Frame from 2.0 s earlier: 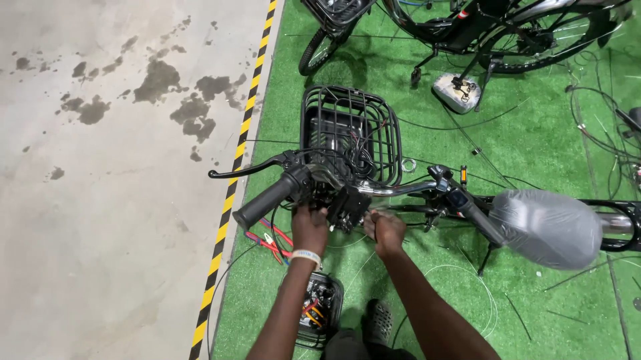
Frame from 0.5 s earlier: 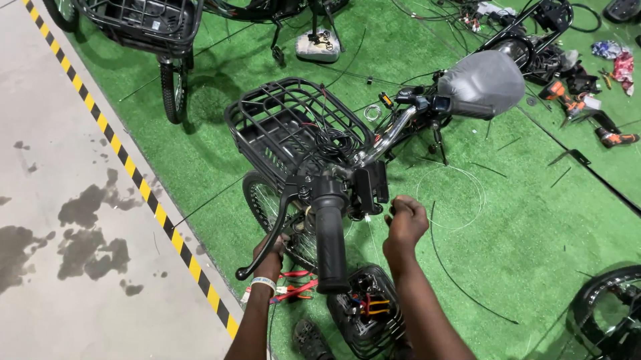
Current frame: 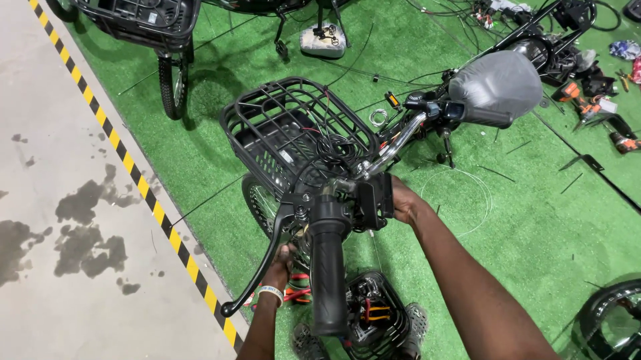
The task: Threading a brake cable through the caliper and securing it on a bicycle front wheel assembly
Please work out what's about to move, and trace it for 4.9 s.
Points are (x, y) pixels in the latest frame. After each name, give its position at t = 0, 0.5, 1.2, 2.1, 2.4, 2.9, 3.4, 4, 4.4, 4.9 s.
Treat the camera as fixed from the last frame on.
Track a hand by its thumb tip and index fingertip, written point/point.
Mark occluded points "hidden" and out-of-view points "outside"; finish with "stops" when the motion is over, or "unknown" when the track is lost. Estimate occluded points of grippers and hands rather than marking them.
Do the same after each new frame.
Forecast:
black brake cable housing: hidden hidden (383, 141) (375, 131) (367, 132) (397, 92) (407, 105) (375, 78) (345, 114) (369, 110)
left hand: (286, 249)/(293, 247) (297, 227)/(298, 226) (319, 260)/(321, 253) (333, 172)/(331, 187) (328, 177)/(325, 199) (374, 196)/(380, 206) (391, 121)/(379, 111) (391, 72)/(390, 62) (354, 120)/(362, 107) (377, 137)/(385, 128)
right hand: (392, 176)/(391, 168) (380, 183)/(381, 173) (376, 172)/(375, 165) (386, 124)/(404, 121) (372, 107)/(376, 109) (427, 39)/(423, 44) (444, 66)/(439, 69) (444, 68)/(437, 68) (405, 116)/(403, 116) (416, 89)/(415, 107)

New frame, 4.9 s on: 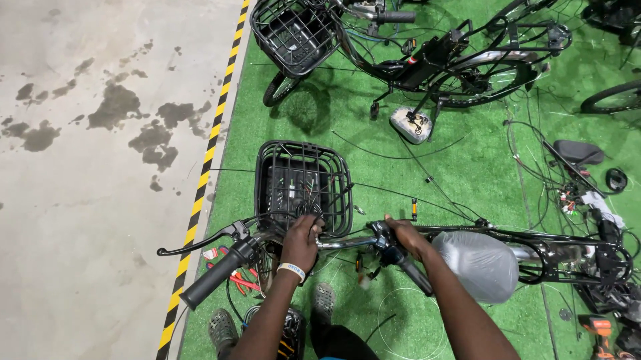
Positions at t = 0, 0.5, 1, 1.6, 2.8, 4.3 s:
black brake cable housing: (322, 208) (329, 211) (334, 210) (341, 223) (333, 236) (337, 264)
left hand: (314, 226)/(323, 225) (316, 228)/(324, 224) (319, 228)/(327, 223) (322, 232)/(330, 227) (308, 251)/(327, 237) (313, 275)/(325, 262)
right hand: (387, 216)/(381, 226) (387, 217)/(380, 228) (387, 227)/(378, 229) (393, 223)/(393, 219) (384, 264)/(397, 252) (374, 291)/(394, 273)

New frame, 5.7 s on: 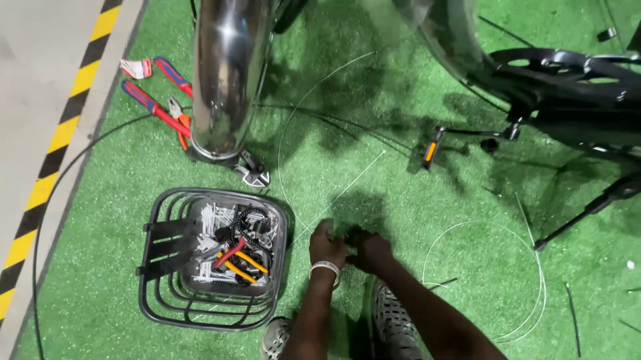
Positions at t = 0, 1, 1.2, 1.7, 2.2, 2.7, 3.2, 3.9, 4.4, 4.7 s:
silver inner brake wire: (335, 238) (451, 355) outside hidden hidden hidden hidden hidden hidden hidden
left hand: (346, 233)/(339, 224) (425, 325)/(449, 325) outside/(493, 353) outside unknown
right hand: (347, 252)/(355, 242) (454, 335)/(444, 332) outside unknown

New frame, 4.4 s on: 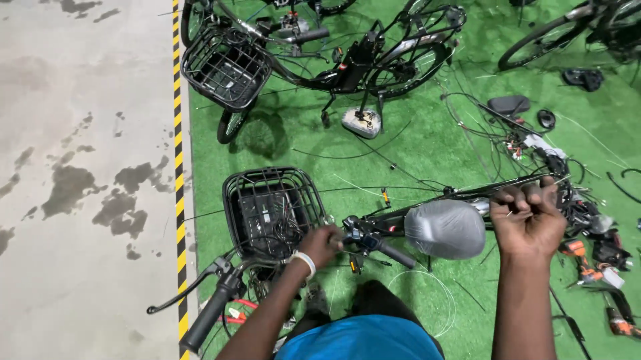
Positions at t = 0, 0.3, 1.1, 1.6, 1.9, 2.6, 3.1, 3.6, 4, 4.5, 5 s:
silver inner brake wire: (513, 212) (455, 173) (405, 184) (392, 175) (391, 174) (382, 186) (402, 164) (398, 164) (400, 166) (411, 173) (397, 166)
black brake cable housing: (322, 240) (331, 244) (343, 217) (339, 214) (338, 212) (338, 211) (326, 200) (327, 202) (333, 204) (326, 204) (310, 193)
left hand: (338, 243)/(343, 231) (344, 260)/(353, 246) (359, 215)/(358, 209) (358, 211)/(358, 203) (356, 209)/(358, 200) (353, 205)/(356, 197) (343, 197)/(346, 190) (340, 200)/(340, 191) (343, 200)/(345, 191) (339, 201)/(342, 192) (322, 196)/(325, 187)
right hand: (548, 185)/(551, 181) (466, 162)/(468, 159) (391, 191)/(395, 187) (367, 193)/(369, 192) (369, 187)/(372, 186) (368, 199)/(367, 192) (370, 175)/(366, 170) (366, 172)/(359, 176) (369, 168)/(364, 180) (357, 179)/(354, 191) (358, 161)/(348, 173)

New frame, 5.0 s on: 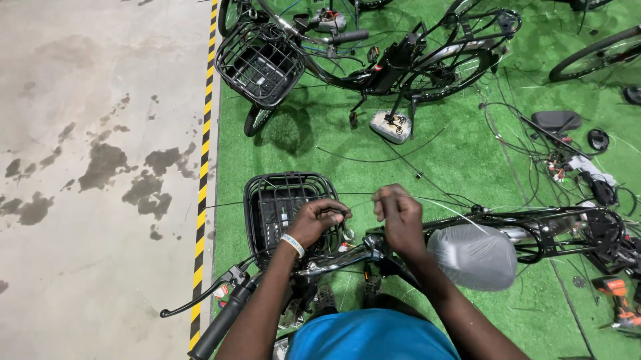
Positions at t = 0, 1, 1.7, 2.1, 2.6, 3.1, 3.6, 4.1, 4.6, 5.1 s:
silver inner brake wire: (429, 201) (404, 224) (435, 238) (451, 232) (420, 225) (387, 225) (409, 216) (385, 237) (366, 245) (356, 247)
black brake cable housing: (330, 213) (344, 241) (329, 243) (336, 251) (343, 245) (344, 234) (353, 237) (351, 242) (336, 249) (330, 248)
left hand: (343, 218)/(346, 208) (357, 242)/(364, 231) (342, 246)/(352, 239) (351, 254)/(358, 246) (360, 247)/(361, 236) (364, 239)/(365, 229) (366, 238)/(370, 229) (363, 248)/(368, 235) (346, 251)/(348, 253) (338, 254)/(341, 252)
right hand: (386, 190)/(373, 200) (387, 218)/(398, 206) (369, 243)/(368, 239) (374, 247)/(379, 245) (363, 240)/(368, 242) (385, 228)/(389, 230) (379, 231)/(385, 234) (383, 242)/(385, 238) (401, 259)/(397, 247) (379, 270)/(381, 264)

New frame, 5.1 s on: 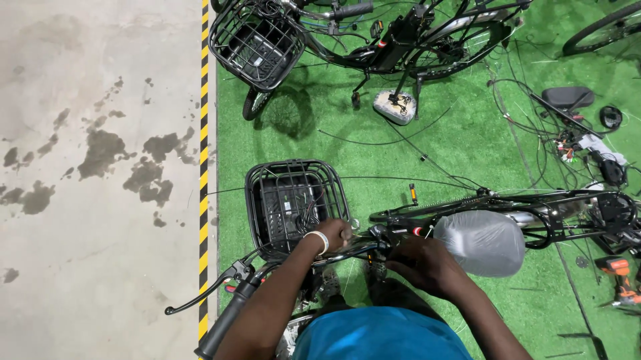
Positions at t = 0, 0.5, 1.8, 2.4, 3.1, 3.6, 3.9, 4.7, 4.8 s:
silver inner brake wire: (363, 238) (361, 226) (354, 222) (355, 218) (360, 204) (364, 208) (371, 217) (384, 224) (382, 221)
black brake cable housing: (335, 238) (345, 221) (326, 222) (322, 216) (336, 223) (338, 229) (342, 233) (349, 229) (350, 229)
left hand: (344, 244)/(347, 242) (360, 221)/(365, 215) (332, 229)/(330, 226) (329, 217)/(324, 218) (346, 230)/(341, 225) (346, 227)/(345, 229) (359, 230)/(353, 229) (365, 231)/(369, 229) (368, 231)/(370, 226)
right hand: (388, 264)/(390, 257) (366, 235)/(373, 234) (367, 220)/(366, 214) (362, 213)/(362, 218) (367, 209)/(368, 199) (373, 203)/(376, 187) (386, 203)/(379, 200) (398, 231)/(394, 228) (397, 229)/(393, 225)

